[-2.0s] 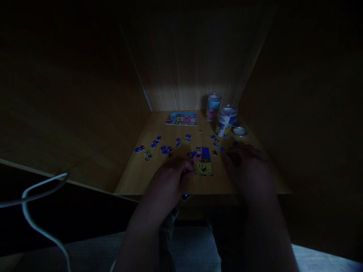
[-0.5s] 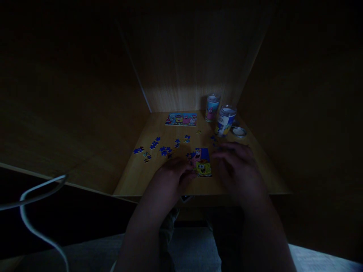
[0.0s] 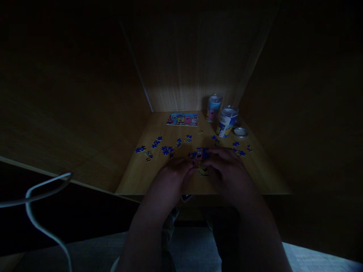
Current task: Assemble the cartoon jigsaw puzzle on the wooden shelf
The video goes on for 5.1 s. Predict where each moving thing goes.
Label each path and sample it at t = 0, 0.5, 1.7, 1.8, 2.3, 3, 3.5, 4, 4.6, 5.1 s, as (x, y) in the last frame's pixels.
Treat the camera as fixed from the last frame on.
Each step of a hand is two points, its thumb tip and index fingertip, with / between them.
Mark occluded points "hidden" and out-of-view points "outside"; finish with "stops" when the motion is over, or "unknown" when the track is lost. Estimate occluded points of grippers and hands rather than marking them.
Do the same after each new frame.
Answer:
small pink and yellow jigsaw piece: (195, 168) (193, 170) (203, 166) (202, 167) (203, 167) (195, 172) (196, 172) (197, 172) (198, 172) (193, 170)
left hand: (194, 171)/(198, 170) (190, 168)/(195, 170) (198, 167)/(207, 166) (198, 167)/(206, 167) (197, 171)/(203, 168) (191, 176)/(195, 173) (193, 175)/(195, 174) (194, 175)/(196, 176) (196, 176)/(198, 179) (188, 174)/(189, 172)
right hand: (211, 167)/(201, 166) (212, 165)/(202, 162) (206, 169)/(202, 167) (207, 168)/(204, 169) (208, 168)/(206, 171) (204, 167)/(201, 166) (202, 169)/(201, 169) (210, 162)/(204, 169) (207, 164)/(202, 169) (208, 164)/(202, 169)

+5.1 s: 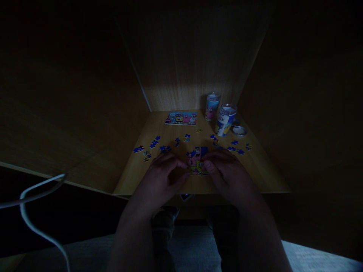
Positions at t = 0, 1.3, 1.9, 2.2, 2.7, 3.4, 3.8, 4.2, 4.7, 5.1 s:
left hand: (186, 173)/(187, 171) (192, 174)/(196, 175) (194, 176)/(195, 170) (195, 174)/(198, 171) (191, 167)/(194, 168) (185, 177)/(188, 179) (185, 175)/(188, 176) (186, 175)/(188, 175) (184, 175)/(185, 176) (186, 176)/(188, 177)

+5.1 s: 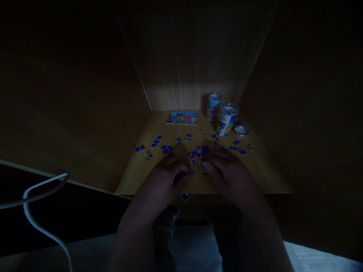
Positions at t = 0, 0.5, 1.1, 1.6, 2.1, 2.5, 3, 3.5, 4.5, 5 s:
small pink and yellow jigsaw piece: (192, 173) (194, 172) (184, 173) hidden hidden hidden hidden hidden hidden hidden
left hand: (188, 176)/(189, 177) (190, 175)/(192, 177) (179, 174)/(179, 177) (169, 159)/(170, 159) (181, 158)/(181, 150) (179, 157)/(177, 145) (179, 157)/(181, 149) (178, 157)/(182, 151) (180, 158)/(182, 156) (180, 158)/(182, 157)
right hand: (204, 164)/(200, 168) (203, 163)/(200, 168) (204, 164)/(200, 168) (211, 159)/(206, 162) (277, 148)/(251, 148) (279, 148)/(264, 153) (272, 148)/(262, 148) (268, 147)/(258, 149) (228, 153)/(224, 150) (221, 155)/(218, 154)

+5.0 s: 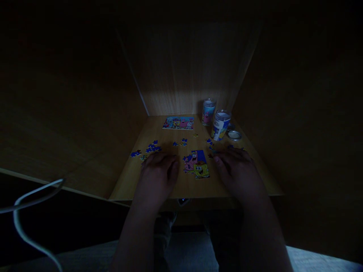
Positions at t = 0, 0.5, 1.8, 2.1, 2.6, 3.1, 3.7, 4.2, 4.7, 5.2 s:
left hand: (176, 163)/(178, 161) (176, 164)/(177, 161) (181, 176)/(184, 178) (182, 166)/(182, 154) (145, 166)/(155, 158) (139, 160)/(144, 160) (139, 161)/(144, 159) (144, 164)/(152, 164) (155, 166)/(164, 161) (183, 169)/(187, 163)
right hand: (216, 159)/(213, 159) (216, 160)/(216, 158) (257, 153)/(248, 154) (272, 155)/(257, 154) (270, 157)/(264, 149) (268, 156)/(261, 149) (241, 157)/(237, 152) (239, 156)/(236, 153) stops

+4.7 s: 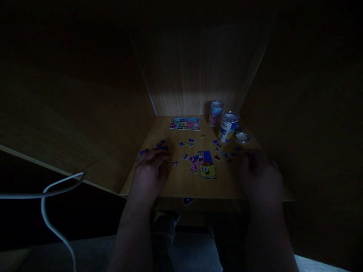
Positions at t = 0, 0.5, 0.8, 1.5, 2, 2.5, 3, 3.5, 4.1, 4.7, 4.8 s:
blue jigsaw edge piece: (185, 157) (187, 160) (188, 161) (186, 171) (189, 175) (198, 175) stops
left hand: (162, 164)/(171, 160) (190, 168)/(193, 162) (187, 166)/(191, 165) (182, 175)/(185, 169) (183, 178)/(185, 176) (195, 178)/(197, 176) (197, 179)/(201, 176) (196, 178)/(202, 176) (137, 176)/(145, 160) (143, 169)/(153, 163) (145, 168)/(153, 166)

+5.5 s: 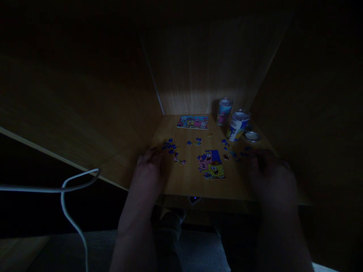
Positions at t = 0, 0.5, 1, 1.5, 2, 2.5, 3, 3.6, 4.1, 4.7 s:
blue and green jigsaw piece: (162, 155) (162, 155) (162, 155) (162, 155) (162, 155) (162, 155) (162, 155) (162, 155) (162, 155) (171, 159)
left hand: (155, 167)/(166, 154) (161, 168)/(169, 157) (169, 165)/(176, 160) (162, 168)/(171, 161) (173, 163)/(177, 159) (182, 165)/(183, 157) (153, 170)/(160, 153) (144, 175)/(156, 160) (157, 170)/(166, 166) (152, 173)/(166, 161)

